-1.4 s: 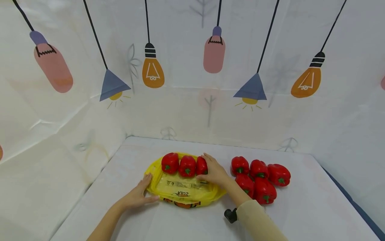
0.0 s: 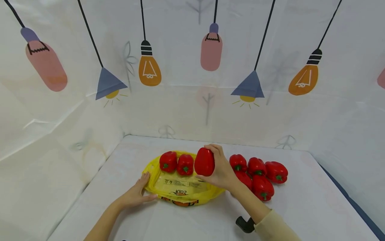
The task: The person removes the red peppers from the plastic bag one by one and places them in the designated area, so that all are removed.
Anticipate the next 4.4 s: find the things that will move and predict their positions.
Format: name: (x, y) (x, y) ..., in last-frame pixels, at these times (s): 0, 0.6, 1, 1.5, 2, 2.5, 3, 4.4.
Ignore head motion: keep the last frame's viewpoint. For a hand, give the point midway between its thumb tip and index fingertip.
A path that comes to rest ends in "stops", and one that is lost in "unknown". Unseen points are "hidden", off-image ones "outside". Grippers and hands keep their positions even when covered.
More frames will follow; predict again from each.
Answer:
red bell pepper: (205, 162) (213, 165) (219, 165) (223, 165) (227, 165) (237, 167) (250, 171) (281, 180)
right hand: (201, 163) (210, 166) (216, 166) (220, 166) (224, 166) (235, 168) (248, 171) (281, 180)

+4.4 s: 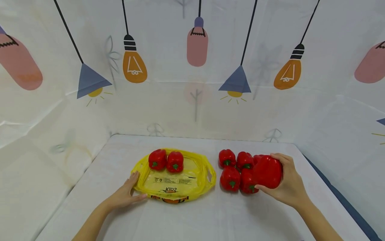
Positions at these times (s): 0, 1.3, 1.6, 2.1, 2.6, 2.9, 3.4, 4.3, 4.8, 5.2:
red bell pepper: (267, 173) (268, 184) (268, 184) (270, 187) stops
right hand: (268, 173) (267, 189) (266, 188) (262, 175) (244, 169) (232, 166) (218, 162) (192, 159) (184, 159) (179, 159)

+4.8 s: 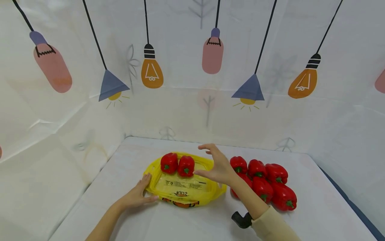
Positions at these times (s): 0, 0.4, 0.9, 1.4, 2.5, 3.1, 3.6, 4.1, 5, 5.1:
red bell pepper: (186, 166) (186, 166) (186, 166) (186, 166) (186, 166) (186, 166) (187, 160) stops
right hand: (196, 162) (192, 162) (187, 160) (185, 158) (182, 155) (182, 162) (182, 156) (182, 154) (182, 157) (182, 158)

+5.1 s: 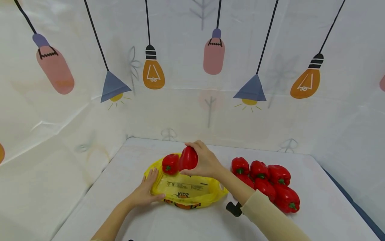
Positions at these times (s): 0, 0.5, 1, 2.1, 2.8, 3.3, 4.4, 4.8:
red bell pepper: (188, 159) (199, 160) (216, 159) (252, 175) (269, 188) (274, 194) (259, 212) (261, 213)
right hand: (183, 159) (194, 160) (211, 160) (248, 175) (265, 189) (269, 195) (252, 214) (254, 214)

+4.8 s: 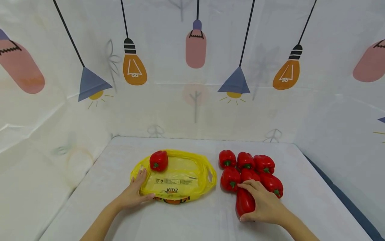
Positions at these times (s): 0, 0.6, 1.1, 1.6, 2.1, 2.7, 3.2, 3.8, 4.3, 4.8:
right hand: (240, 204) (240, 190) (226, 181) (208, 172) (193, 164) (182, 161) (171, 157) (163, 147) (158, 142) (158, 148)

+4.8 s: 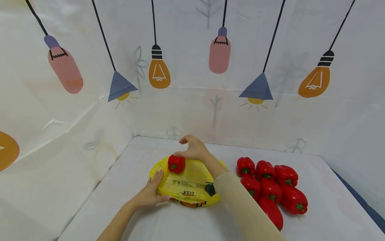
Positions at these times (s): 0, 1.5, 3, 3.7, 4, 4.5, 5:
red bell pepper: (176, 163) (178, 164) (181, 140) (199, 143) (206, 145) (219, 149) (237, 156)
right hand: (177, 150) (175, 159) (178, 140) (195, 144) (202, 145) (216, 149) (235, 157)

